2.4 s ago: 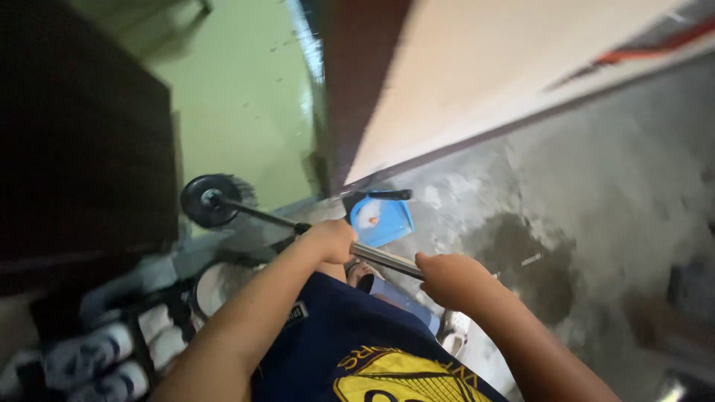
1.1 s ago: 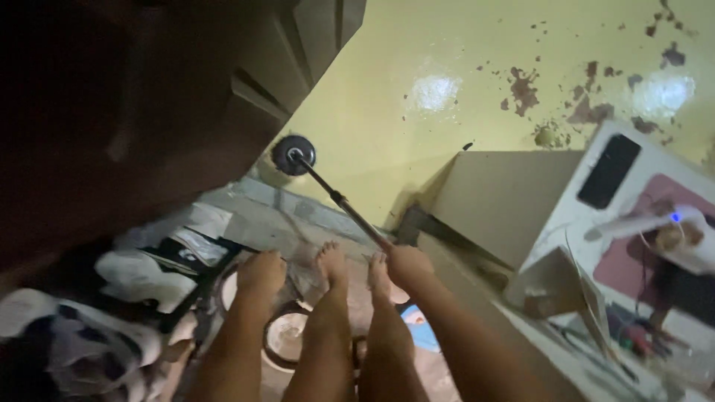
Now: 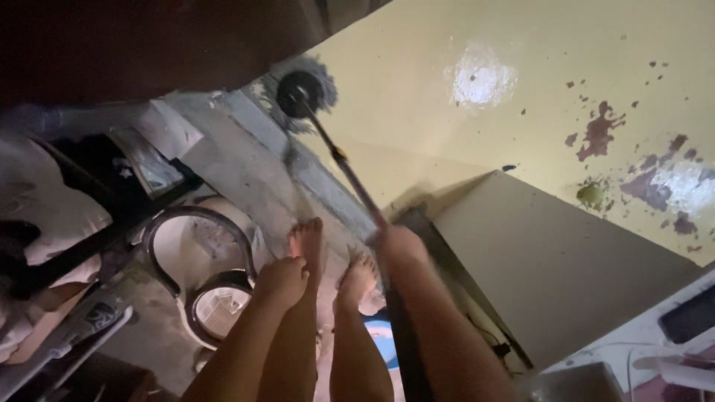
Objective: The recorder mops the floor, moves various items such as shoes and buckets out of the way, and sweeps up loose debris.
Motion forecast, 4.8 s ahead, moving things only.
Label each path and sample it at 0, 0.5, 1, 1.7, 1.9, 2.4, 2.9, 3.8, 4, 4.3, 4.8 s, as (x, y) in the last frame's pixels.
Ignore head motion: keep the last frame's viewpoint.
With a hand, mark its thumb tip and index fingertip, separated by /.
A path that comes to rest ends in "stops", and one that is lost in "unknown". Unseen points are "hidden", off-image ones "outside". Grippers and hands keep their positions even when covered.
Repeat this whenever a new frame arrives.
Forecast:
spin mop with metal handle: (333, 148) (374, 195) (408, 243) (357, 207) (321, 165) (376, 143) (505, 227) (330, 130) (340, 168) (390, 228) (461, 302)
left hand: (306, 269)/(301, 267) (307, 282)/(302, 279) (305, 296)/(301, 287) (244, 277)/(241, 274) (262, 280)/(255, 273) (284, 274)/(279, 264) (360, 292)/(352, 288) (274, 273)/(269, 263) (274, 283)/(269, 278) (298, 312)/(292, 303) outside/(198, 374)
right hand: (386, 239)/(388, 233) (453, 311)/(451, 283) (466, 348)/(457, 313) (341, 292)/(341, 288) (307, 239)/(307, 238) (381, 221)/(388, 211) (494, 283)/(491, 283) (316, 212)/(319, 206) (339, 252)/(342, 244) (392, 321)/(396, 304) outside

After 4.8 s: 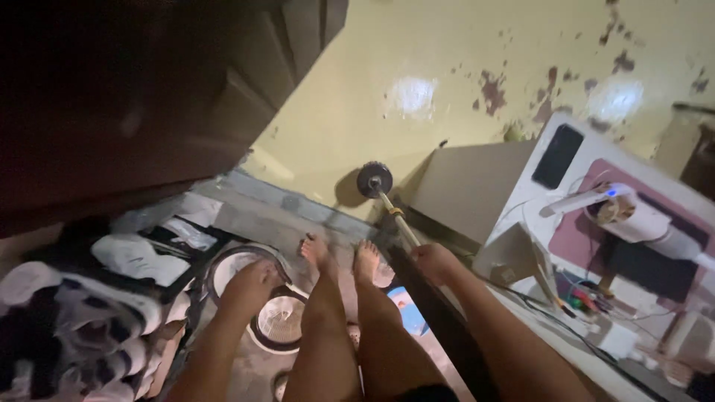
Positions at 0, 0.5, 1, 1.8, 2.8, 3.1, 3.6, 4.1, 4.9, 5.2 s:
spin mop with metal handle: (391, 208) (348, 253) outside outside outside outside (243, 370) (250, 368) (237, 330) (237, 330)
left hand: (275, 271)/(273, 268) (239, 390)/(233, 373) outside outside outside outside outside outside outside outside
right hand: (420, 259)/(419, 260) (395, 330)/(386, 353) outside outside outside outside outside outside (292, 331)/(287, 319) (365, 304)/(363, 294)

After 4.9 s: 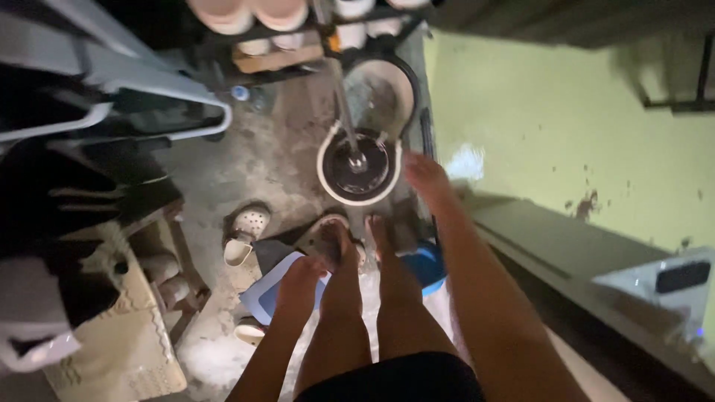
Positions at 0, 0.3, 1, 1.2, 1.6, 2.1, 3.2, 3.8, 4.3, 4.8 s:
blue long-handled dustpan: (426, 259) (426, 259) (439, 231) (438, 233) (430, 272) (422, 282) (417, 273) stops
blue and black floor mats: (274, 285) (274, 285) (274, 285) (274, 285) (274, 285) (274, 285) (274, 285) (274, 285) (280, 267) (271, 273)
left hand: (318, 265)/(323, 267) (342, 252)/(346, 254) (370, 221)/(369, 219) (375, 219)/(376, 214) (395, 223)/(389, 224) (404, 260)/(400, 258) (414, 277)/(408, 273) (328, 279)/(323, 274) (324, 274)/(325, 274) (292, 301)/(285, 297)
right hand: (408, 170)/(410, 157) (448, 223)/(449, 216) (420, 188)/(424, 181) (423, 195)/(425, 185) (441, 254)/(445, 243) (449, 315)/(466, 303) (451, 308)/(453, 302) (395, 271)/(392, 266) (340, 262)/(339, 256) (316, 286)/(314, 275)

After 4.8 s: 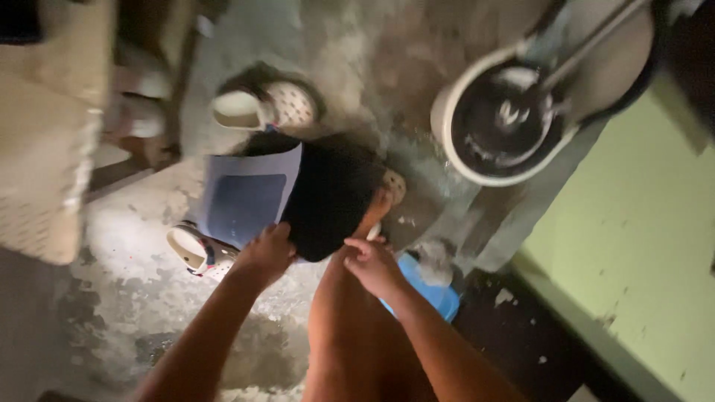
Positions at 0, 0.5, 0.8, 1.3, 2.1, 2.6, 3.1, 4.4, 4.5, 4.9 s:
blue and black floor mats: (279, 199) (173, 284) outside outside outside outside stops
white clog with striped strap: (266, 107) (266, 107) (266, 107) (266, 107) (266, 107) (266, 107) (266, 107) (266, 107) (266, 107) (244, 152)
left hand: (296, 259)/(288, 245) outside outside outside outside (56, 222)/outside (199, 227)/(178, 208) (179, 289)/(180, 279) (188, 270)/(185, 261) (206, 251)/(198, 245)
right hand: (344, 259)/(345, 241) (149, 385)/(192, 380) outside (87, 270)/(86, 245) (229, 310)/(237, 293) (313, 340)/(311, 318) (440, 305)/(431, 295) (248, 182)/(244, 170) (258, 175)/(252, 160) (259, 173)/(266, 165)

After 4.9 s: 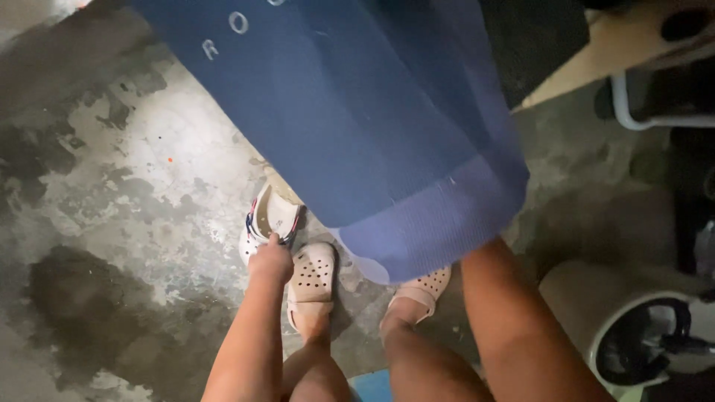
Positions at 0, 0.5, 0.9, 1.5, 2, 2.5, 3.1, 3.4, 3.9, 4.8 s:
white clog with striped strap: (271, 226) (171, 296) (117, 33) (281, 27) (377, 32) stops
white clog with striped strap: (488, 237) (492, 373) outside (393, 126) (268, 370) stops
left hand: (286, 250)/(274, 233) (190, 337)/(170, 359) unknown
right hand: (427, 234)/(432, 228) (490, 343)/(500, 343) unknown

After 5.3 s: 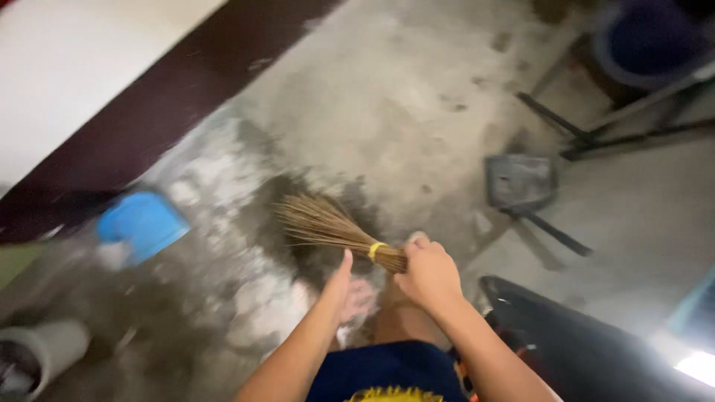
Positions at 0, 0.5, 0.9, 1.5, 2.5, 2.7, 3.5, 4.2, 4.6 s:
blue long-handled dustpan: (140, 226) (140, 226) (140, 226) (140, 226) (138, 220) (143, 246) (119, 314) (129, 305) (131, 306)
stick broom with yellow band: (346, 234) (197, 292) (190, 258) (172, 193) (155, 214) (156, 210) (80, 267) (148, 242) (124, 222)
left hand: (354, 253)/(361, 268) (163, 294)/(182, 286) (112, 264)/(118, 258) (13, 229)/(33, 234) outside outside outside outside outside
right hand: (401, 272)/(406, 252) (68, 357)/(62, 283) outside (87, 210)/(99, 223) (56, 234)/(65, 247) (61, 231)/(71, 244) (33, 274)/(18, 276) (99, 269)/(109, 260) (67, 257)/(83, 251)

